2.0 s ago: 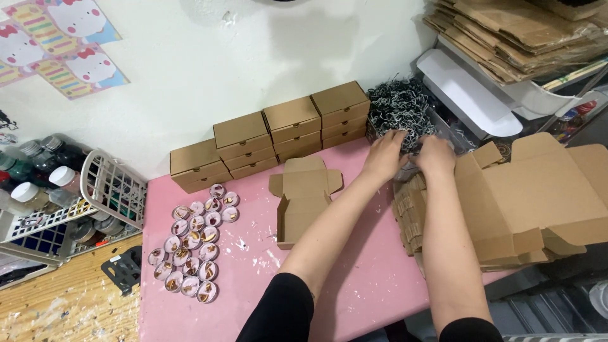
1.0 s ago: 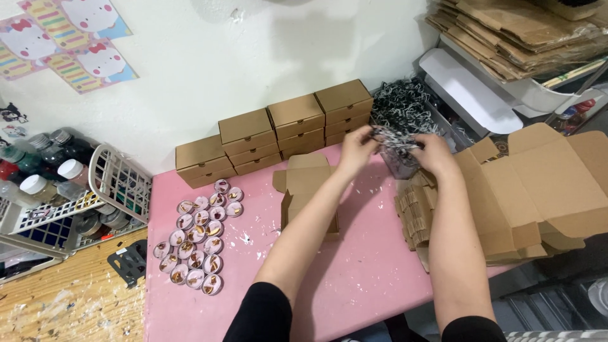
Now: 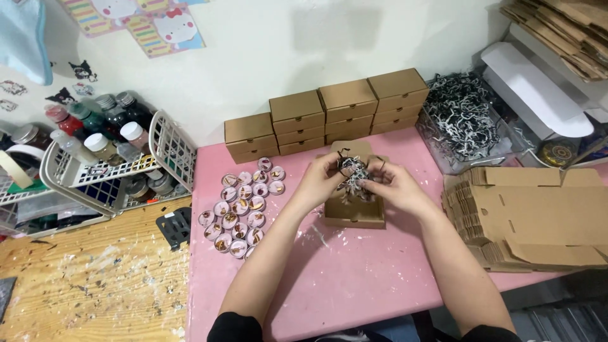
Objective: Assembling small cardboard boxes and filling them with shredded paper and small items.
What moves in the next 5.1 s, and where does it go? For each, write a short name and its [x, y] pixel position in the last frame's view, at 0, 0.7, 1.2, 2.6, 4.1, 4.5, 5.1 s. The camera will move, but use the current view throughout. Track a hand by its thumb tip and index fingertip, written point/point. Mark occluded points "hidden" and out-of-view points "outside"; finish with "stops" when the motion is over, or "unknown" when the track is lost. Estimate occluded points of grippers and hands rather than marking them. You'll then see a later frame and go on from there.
clump of black and white shredded paper: [353, 176] [346, 190] [344, 198] [341, 200] [361, 199] stops
small clear plastic bag: hidden hidden hidden hidden hidden [453, 136] [446, 150]
left hand: [352, 173]/[355, 164] [327, 193]/[340, 179] [336, 204]/[348, 180] [326, 182]/[327, 182] [356, 211]/[352, 208] stops
right hand: [364, 189]/[363, 171] [365, 195]/[360, 183] [359, 201]/[352, 188] [370, 200]/[359, 203] [444, 150]/[451, 134] [451, 152]/[462, 122] [448, 150]/[451, 141]

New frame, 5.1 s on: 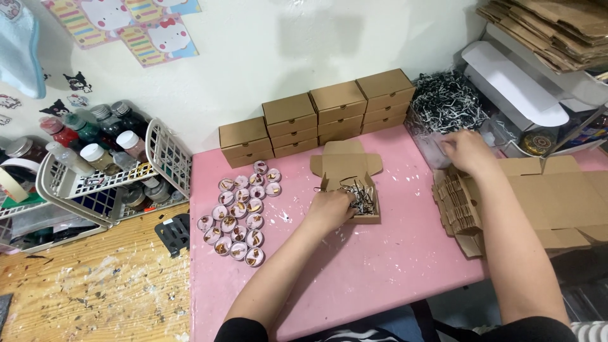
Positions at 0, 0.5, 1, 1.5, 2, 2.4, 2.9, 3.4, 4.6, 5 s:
clump of black and white shredded paper: [359, 199] [348, 206] stops
small clear plastic bag: [437, 147] [349, 167] [337, 193] [341, 182] [335, 186] [334, 188] [340, 218] [328, 198] [274, 152] [291, 169]
lilac tealight candle: [274, 189] [274, 189] [274, 189] [274, 189] [274, 189] [274, 189] [274, 189] hidden [279, 201] [347, 175]
left hand: [354, 212]/[348, 204] [342, 182]/[325, 153] [340, 191]/[345, 177] [338, 178]/[334, 171] [335, 175]/[331, 167] [336, 178]/[332, 166] [340, 193]/[339, 184] [311, 182]/[312, 181] [255, 156]/[253, 154] [273, 161]/[269, 163]
right hand: [439, 147]/[442, 139] [378, 166]/[375, 162] [347, 198]/[342, 192] [353, 186]/[361, 170] [351, 187]/[352, 169] [354, 190]/[356, 181] [352, 202]/[349, 194] [343, 222]/[341, 220] [278, 212]/[288, 197] [350, 184]/[350, 168]

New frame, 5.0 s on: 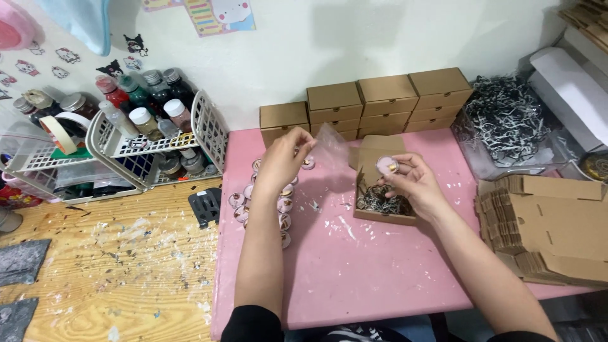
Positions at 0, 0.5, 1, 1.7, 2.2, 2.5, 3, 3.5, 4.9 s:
small clear plastic bag: [332, 152] [387, 214] [394, 212] [392, 176] [397, 168] [396, 171] [387, 191] [382, 195] [380, 188]
lilac tealight candle: [388, 166] [409, 162] [397, 181] [392, 189] [414, 176] [410, 180] [396, 196] [391, 198] [388, 191]
left hand: [315, 141]/[310, 143] [369, 193]/[369, 191] [383, 200]/[387, 195] [380, 170]/[380, 164] [377, 172]/[369, 166] [374, 174]/[367, 161] [356, 168]/[349, 159] [383, 224]/[353, 167] [385, 215]/[340, 170]
right hand: [388, 176]/[390, 160] [414, 172]/[413, 151] [405, 188]/[399, 171] [401, 189]/[396, 180] [417, 168]/[421, 155] [414, 170]/[417, 157] [395, 186]/[399, 176] [392, 193]/[397, 186] [404, 173]/[414, 159]

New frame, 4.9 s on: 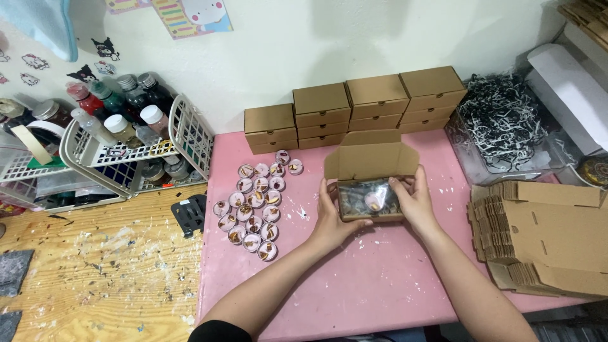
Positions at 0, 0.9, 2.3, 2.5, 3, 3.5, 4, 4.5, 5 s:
small brown cardboard box: [371, 199] [361, 192] [358, 188] [358, 188] [356, 181] [353, 177] [290, 126] [275, 107] [274, 110]
lilac tealight candle: [374, 200] [361, 193] hidden hidden hidden hidden hidden hidden hidden
left hand: [371, 226]/[324, 178] [355, 209]/[324, 177] [339, 191]/[332, 175] [333, 189]/[332, 176] [334, 193]/[325, 170] [334, 189]/[318, 168] [262, 137]/[251, 125] [272, 109]/[241, 106] [290, 117]/[240, 101]
right hand: [392, 181]/[403, 166] [398, 174]/[385, 173] [376, 195]/[373, 177] [381, 186]/[374, 176] [380, 191]/[381, 166] [382, 184]/[381, 164] [381, 170]/[380, 153] [348, 133]/[350, 99] [358, 133]/[368, 97]

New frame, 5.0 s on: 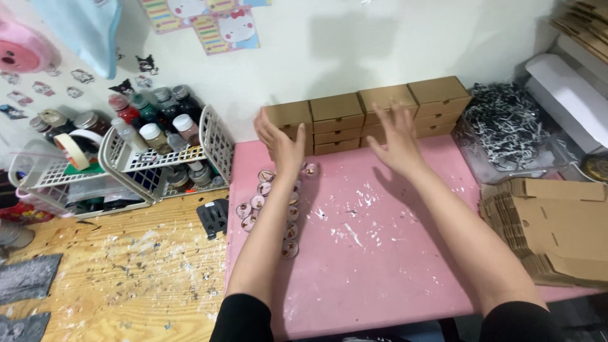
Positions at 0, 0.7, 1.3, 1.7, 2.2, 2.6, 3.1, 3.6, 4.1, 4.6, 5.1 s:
small brown cardboard box: [561, 226] [607, 234] outside [579, 157] [409, 188] [401, 190] [400, 192] [397, 203] [401, 204] [400, 202] [399, 197]
left hand: [304, 126]/[258, 110] [503, 242]/[504, 217] [509, 238]/[511, 220] [515, 218]/[520, 198] [374, 213]/[362, 165] [379, 230]/[369, 205] [379, 224]/[370, 200] [382, 233]/[379, 199] [379, 262]/[383, 198] [384, 235]/[383, 203] [383, 232]/[378, 224]
right hand: [368, 140]/[377, 106] [498, 199]/[507, 212] [510, 206]/[520, 202] [507, 204]/[509, 198] [389, 240]/[384, 231] [424, 201]/[415, 200] [425, 211]/[419, 171] [397, 235]/[401, 191] [399, 230]/[401, 189] [416, 198]/[406, 188] [399, 226]/[405, 220]

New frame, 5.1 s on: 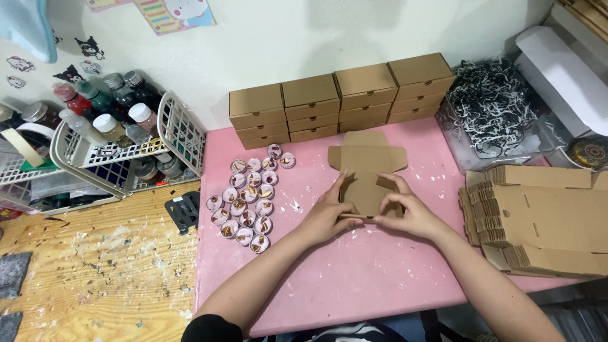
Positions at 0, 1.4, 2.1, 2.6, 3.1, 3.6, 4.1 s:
small brown cardboard box: [369, 195] [382, 190] [394, 177] stops
clump of black and white shredded paper: hidden hidden [499, 114] [493, 108] [472, 113] [420, 114] [422, 141]
left hand: [360, 226]/[356, 218] [365, 208]/[359, 184] [481, 121]/[485, 103] [476, 117]/[480, 108] [451, 106]/[449, 103] [408, 114]/[411, 109] [410, 149]/[422, 134]
right hand: [378, 219]/[385, 212] [500, 126]/[507, 121] [495, 122]/[514, 98] [486, 124]/[511, 94] [511, 130]/[512, 118] [447, 144]/[471, 86] [457, 101]/[456, 99]

